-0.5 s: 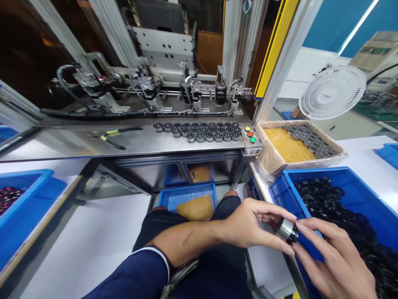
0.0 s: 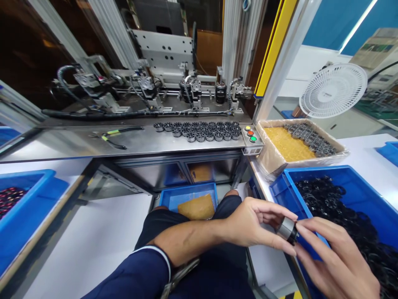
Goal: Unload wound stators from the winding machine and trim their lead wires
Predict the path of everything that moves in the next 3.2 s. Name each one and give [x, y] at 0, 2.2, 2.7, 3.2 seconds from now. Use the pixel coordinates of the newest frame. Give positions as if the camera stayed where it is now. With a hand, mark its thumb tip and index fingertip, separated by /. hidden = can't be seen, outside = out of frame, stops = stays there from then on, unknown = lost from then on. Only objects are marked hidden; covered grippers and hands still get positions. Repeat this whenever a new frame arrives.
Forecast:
silver stator core: [287, 229] [279, 216] [287, 225] [288, 229]
black plastic end cap: [294, 237] [272, 213] [280, 222] [280, 224]
left hand: [291, 276]/[297, 221] [293, 256]/[290, 205] [297, 269]/[296, 217] [296, 275]/[297, 220]

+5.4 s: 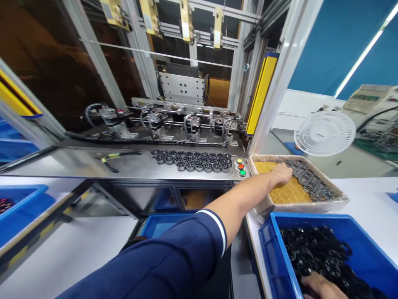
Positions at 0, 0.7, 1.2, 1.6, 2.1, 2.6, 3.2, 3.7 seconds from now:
silver stator core: hidden [258, 236] outside outside outside outside [246, 282] [241, 275]
black plastic end cap: hidden hidden outside outside outside outside [237, 279] [235, 270]
left hand: [293, 181]/[290, 174] [261, 268]/[270, 229] outside/[261, 294] outside/[268, 298] outside outside outside/[266, 277] outside/[259, 262]

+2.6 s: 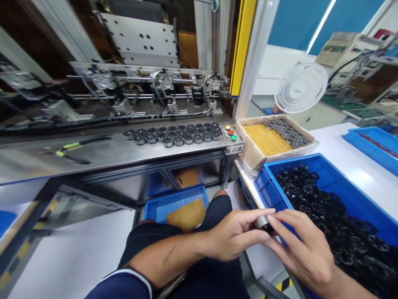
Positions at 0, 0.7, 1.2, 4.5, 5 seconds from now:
silver stator core: [262, 223] [257, 209] [254, 204] hidden hidden
black plastic end cap: [269, 228] [250, 210] [248, 203] hidden hidden
left hand: [271, 240]/[278, 211] [273, 229]/[270, 202] [261, 241]/[265, 194] [278, 145]/[277, 142] [300, 151]/[298, 146]
right hand: [270, 234]/[270, 219] [290, 188]/[294, 186] [280, 211]/[285, 205] unknown

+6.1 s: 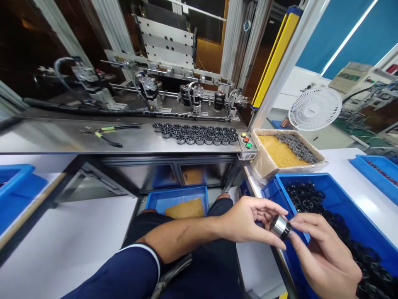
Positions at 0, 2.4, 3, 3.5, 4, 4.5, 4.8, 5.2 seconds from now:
silver stator core: [279, 226] [239, 195] hidden hidden [162, 216] [136, 194] [129, 189] [102, 214]
black plastic end cap: [286, 232] [233, 196] hidden hidden [155, 215] [130, 194] [122, 191] [92, 218]
black plastic end cap: hidden hidden hidden hidden hidden [137, 196] [137, 189] [111, 211]
left hand: [285, 268]/[288, 219] [250, 214]/[252, 183] unknown

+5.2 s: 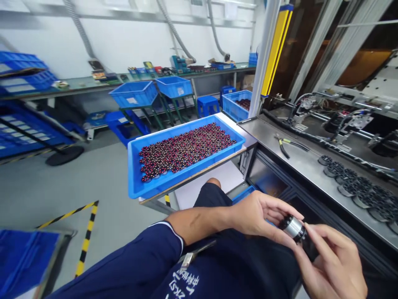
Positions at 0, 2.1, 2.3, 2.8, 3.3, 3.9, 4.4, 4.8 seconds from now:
green and black cutting pliers: [284, 142] [284, 142] [284, 142] [281, 143] [294, 93] [290, 100] [292, 102] [293, 102]
left hand: [293, 264]/[303, 220] [272, 151]/[270, 149] [269, 158]/[264, 159] [264, 150]/[263, 148] [284, 148]/[281, 149] [285, 152]/[280, 151] [282, 154]/[279, 153] [282, 155]/[279, 153]

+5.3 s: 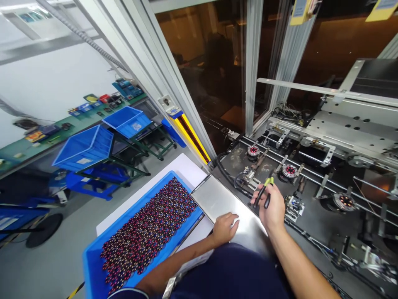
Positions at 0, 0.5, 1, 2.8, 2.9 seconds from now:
green and black cutting pliers: [268, 184] [276, 183] [277, 182] outside outside
right hand: [267, 180]/[262, 182] [275, 178]/[270, 178] [276, 176]/[270, 176] outside outside

